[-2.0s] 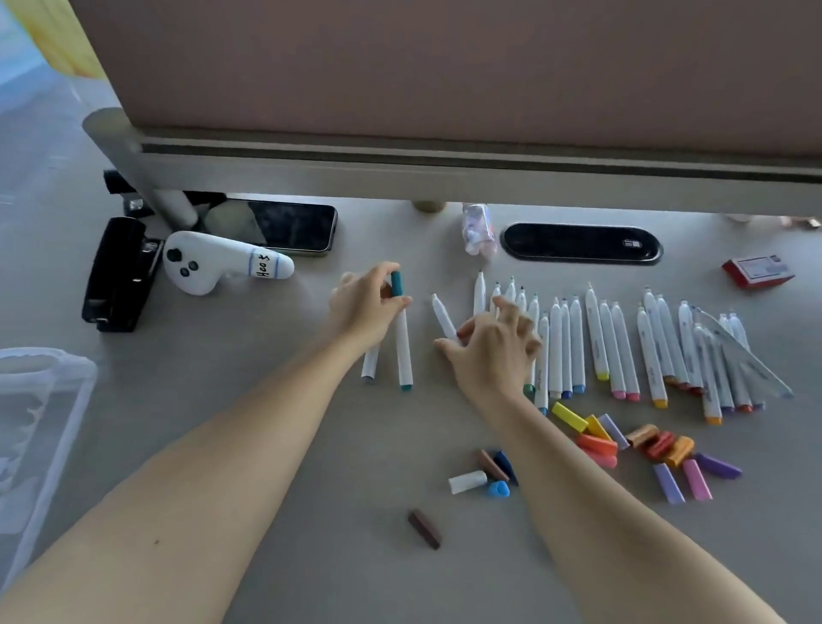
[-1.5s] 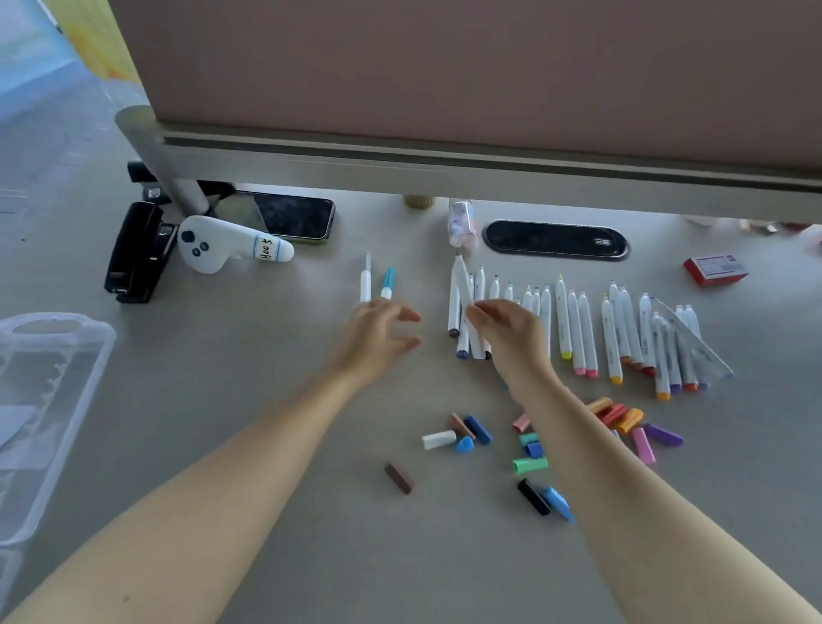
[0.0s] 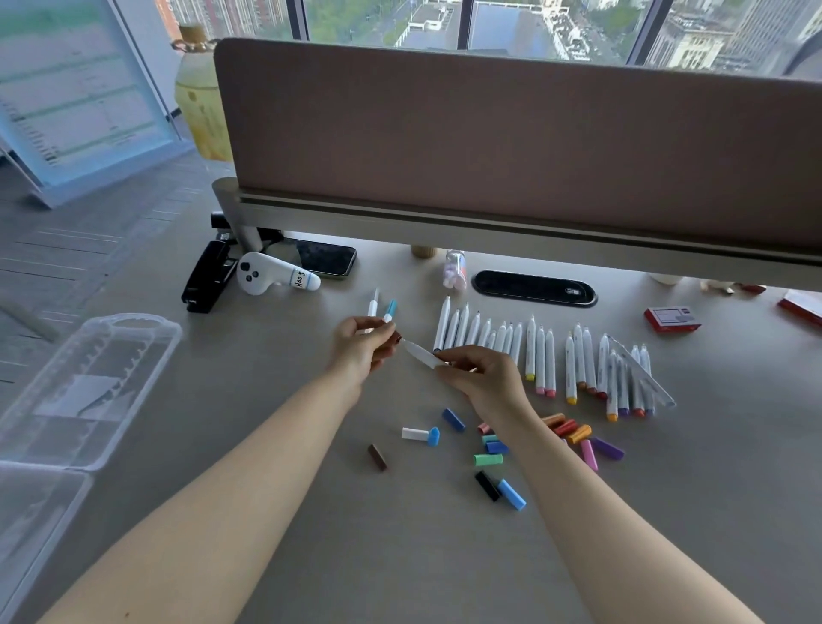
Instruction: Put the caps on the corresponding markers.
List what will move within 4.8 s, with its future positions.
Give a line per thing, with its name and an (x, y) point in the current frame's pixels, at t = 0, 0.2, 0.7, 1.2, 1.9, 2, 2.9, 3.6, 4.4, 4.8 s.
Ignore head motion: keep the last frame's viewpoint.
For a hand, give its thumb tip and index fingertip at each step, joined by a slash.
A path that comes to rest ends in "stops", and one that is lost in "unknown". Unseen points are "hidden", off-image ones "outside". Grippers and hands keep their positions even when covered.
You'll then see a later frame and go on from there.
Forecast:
light brown marker: (425, 356) (430, 350) (420, 348) (388, 336) (381, 335) stops
light brown cap: (393, 336) (403, 332) (402, 315) (397, 305) stops
dark brown marker: (442, 324) (442, 324) (442, 324) (442, 324) (427, 307) (424, 314) (431, 388) (401, 376) (408, 343) (395, 336)
dark brown cap: (378, 457) (378, 457) (378, 457) (378, 457) (378, 457) (378, 457) (370, 393) (367, 356) (397, 297) (403, 302)
left hand: (393, 322)/(385, 323) (402, 321)/(392, 324) (404, 311)/(396, 299) (403, 314)/(400, 298) (384, 332)/(379, 316) (379, 360)/(378, 340) (375, 397)/(379, 381) (365, 337)/(353, 347) (409, 306)/(400, 288) (412, 312)/(408, 287)
right hand: (435, 366)/(429, 352) (431, 357)/(438, 354) (432, 336)/(421, 334) (437, 324)/(450, 319) (430, 316)/(429, 321) (428, 322)/(425, 327) (428, 393)/(435, 390) (410, 382)/(409, 372) (435, 335)/(425, 334) (437, 341)/(456, 329)

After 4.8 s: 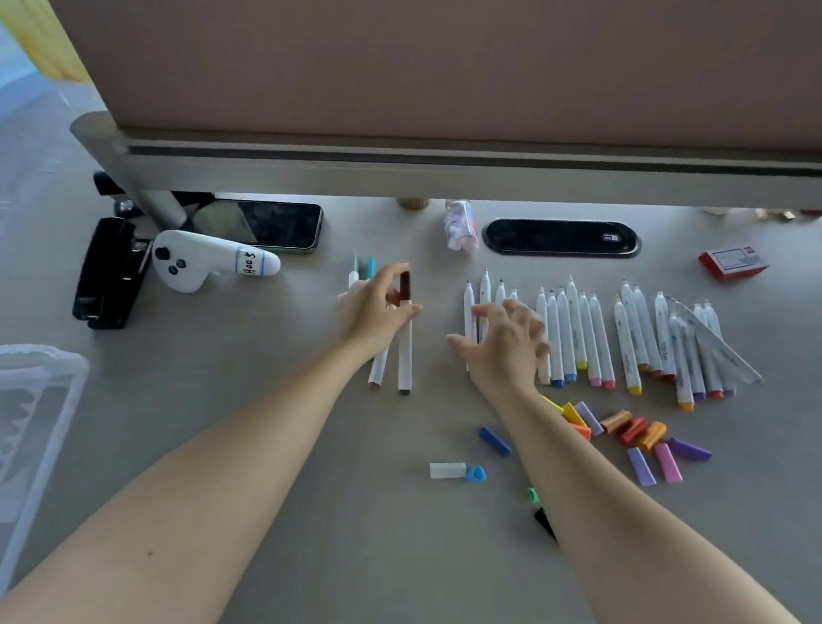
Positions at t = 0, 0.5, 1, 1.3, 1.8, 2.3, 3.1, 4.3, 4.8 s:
navy marker: (469, 315) (466, 315) (570, 388) (589, 408) (532, 393) (508, 417) (456, 337) (425, 347) (425, 347)
navy cap: (495, 441) (495, 441) (497, 441) (503, 418) (440, 365) (438, 363) (415, 270) (406, 282) (406, 282)
light green marker: (485, 296) (485, 296) (485, 296) (485, 296) (485, 296) (485, 296) (485, 296) (557, 349) (609, 419)
light green cap: (533, 495) (533, 495) (533, 495) (533, 495) (533, 495) (533, 495) (533, 495) (533, 495) (549, 485)
left hand: (416, 294)/(405, 258) (409, 295)/(399, 271) (492, 434)/(494, 415) (501, 413)/(498, 415) (432, 341)/(429, 348) (436, 337)/(430, 354) (432, 279)/(418, 257) (522, 422)/(502, 389) (557, 476)/(530, 450)
right hand: (452, 329)/(473, 307) (461, 313)/(464, 324) (549, 374)/(550, 381) (566, 388)/(564, 390) (523, 398)/(525, 376) (495, 406)/(498, 393) (477, 306)/(466, 302) (567, 373)/(565, 373) (620, 447)/(623, 450)

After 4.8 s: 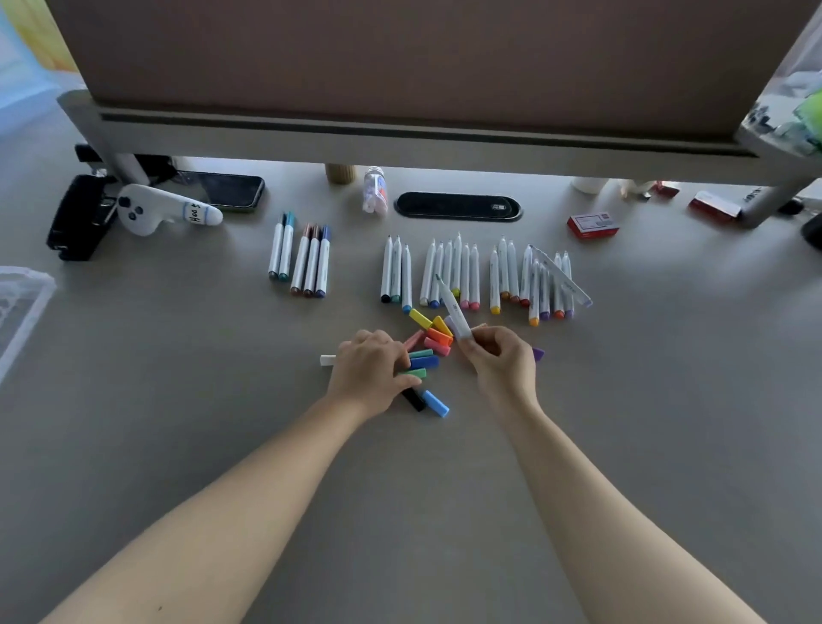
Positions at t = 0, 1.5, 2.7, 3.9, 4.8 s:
light green marker: (455, 314) (368, 281) (349, 264) (320, 281) (320, 281)
light green cap: (416, 373) (329, 255) (321, 217) (335, 241) (335, 241)
black marker: (387, 270) (387, 270) (387, 270) (401, 260) (455, 332)
black cap: (414, 398) (414, 398) (414, 398) (414, 398) (392, 349)
left hand: (421, 364)/(407, 352) (321, 238)/(312, 243) (334, 230)/(318, 206) (356, 299)/(350, 283) (402, 352)/(404, 350)
right hand: (461, 333)/(462, 335) (387, 295)/(374, 279) (372, 249)/(368, 252) (397, 257)/(397, 260) (444, 333)/(451, 329)

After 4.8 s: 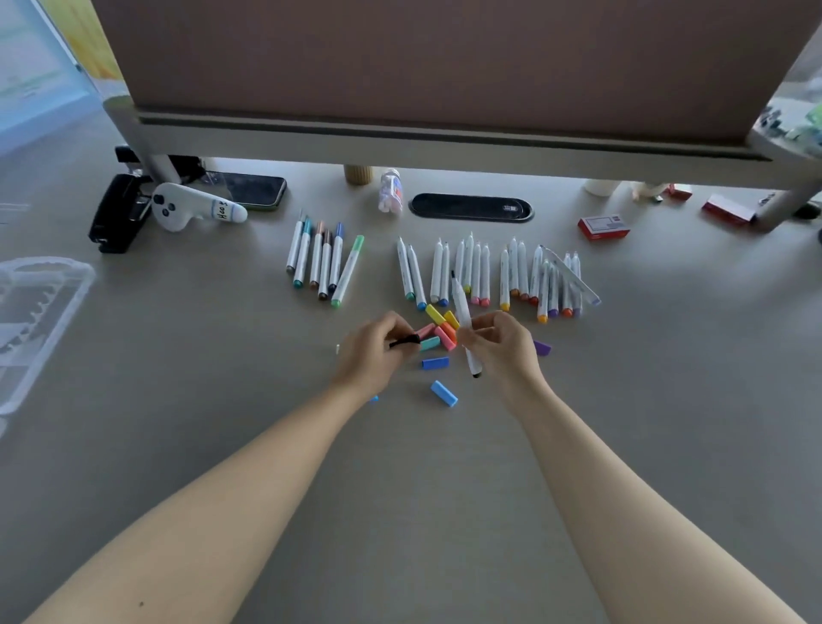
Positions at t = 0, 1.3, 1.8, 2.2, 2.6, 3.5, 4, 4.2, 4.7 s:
black marker: (465, 324) (374, 251) (365, 283) (360, 289) (359, 285) (353, 273) stops
black cap: (405, 340) (335, 231) (360, 231) (360, 243) stops
turquoise marker: (405, 269) (405, 269) (405, 269) (393, 257) (430, 239) (443, 288) (391, 279) (394, 274) (381, 272)
turquoise cap: (429, 344) (429, 344) (429, 344) (429, 344) (429, 344) (388, 273) (353, 265) (340, 263) (347, 259)
left hand: (414, 343)/(416, 340) (355, 238)/(338, 226) (366, 238)/(362, 212) (366, 246)/(358, 224) (391, 278)/(387, 262) (394, 274)/(396, 264) (351, 246)/(339, 254) (348, 259)/(347, 247) (348, 258)/(346, 254)
right hand: (454, 325)/(461, 321) (375, 259)/(366, 258) (404, 263)/(412, 255) (399, 267)/(408, 272) (433, 256)/(436, 249) (443, 302)/(448, 297) (400, 288)/(400, 282) (404, 284)/(403, 277) (389, 283)/(390, 275)

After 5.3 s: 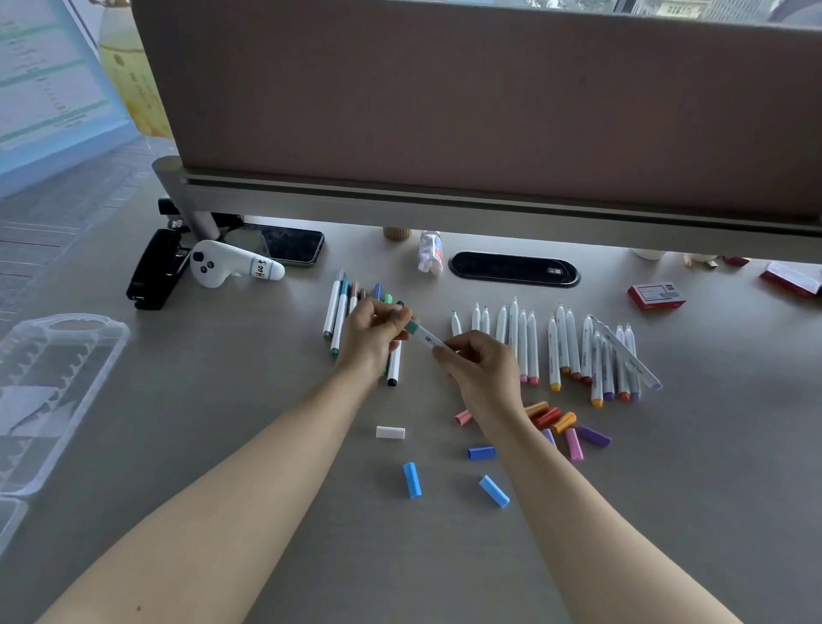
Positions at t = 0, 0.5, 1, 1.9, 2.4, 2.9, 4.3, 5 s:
turquoise marker: (435, 342) (421, 347) (409, 352) stops
turquoise cap: (410, 325) (411, 297) (406, 309) stops
bright blue marker: (456, 325) (456, 325) (447, 326) (475, 443) (461, 423) (455, 405) (424, 344) (425, 355)
bright blue cap: (412, 480) (412, 480) (412, 480) (411, 476) (408, 425) (401, 397) (422, 296) (425, 314)
all-white marker: (475, 319) (475, 319) (475, 319) (475, 319) (475, 319) (475, 319) (475, 319) (449, 350)
left hand: (405, 308)/(397, 314) (421, 305)/(412, 285) (410, 309)/(400, 283) (435, 473)/(400, 445) (412, 432)/(405, 421) (405, 402)/(413, 386) (425, 300)/(417, 278) (404, 407)/(396, 386)
right hand: (434, 347)/(438, 353) (466, 331)/(471, 319) (449, 339)/(454, 341) (464, 418)/(469, 425) (466, 412)/(463, 409) (466, 395)/(456, 385) (456, 344)/(471, 340) (456, 362)/(458, 354)

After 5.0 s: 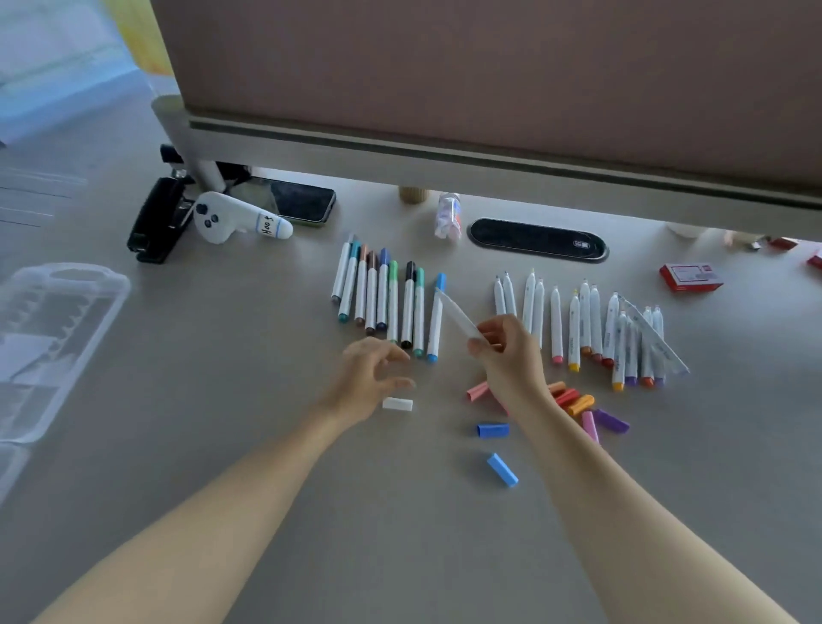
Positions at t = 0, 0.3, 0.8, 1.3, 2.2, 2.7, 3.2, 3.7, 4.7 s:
all-white marker: (464, 322) (468, 352) (470, 351) (468, 357) (469, 326) (449, 325) (454, 321) stops
white cap: (398, 404) (407, 409) (398, 335) (425, 335) (452, 267) (449, 271) (453, 280) stops
royal blue marker: (500, 299) (500, 299) (500, 299) (500, 299) (500, 299) (492, 309) (519, 318) (544, 376) (485, 360)
royal blue cap: (493, 430) (493, 430) (493, 430) (493, 430) (493, 430) (493, 430) (493, 430) (494, 423) (443, 339)
left hand: (413, 379)/(406, 356) (410, 406)/(402, 399) (408, 337)/(415, 331) (418, 304)/(404, 318) (460, 270)/(450, 256) (456, 275)/(444, 252) (486, 357)/(471, 337) (504, 413)/(495, 396) (438, 310)/(427, 324)
right hand: (470, 335)/(474, 327) (479, 365)/(471, 352) (482, 364)/(476, 351) (482, 369)/(477, 356) (504, 301)/(487, 311) (487, 314)/(500, 310) (521, 330)/(520, 320) (546, 392)/(552, 385) (499, 375)/(492, 356)

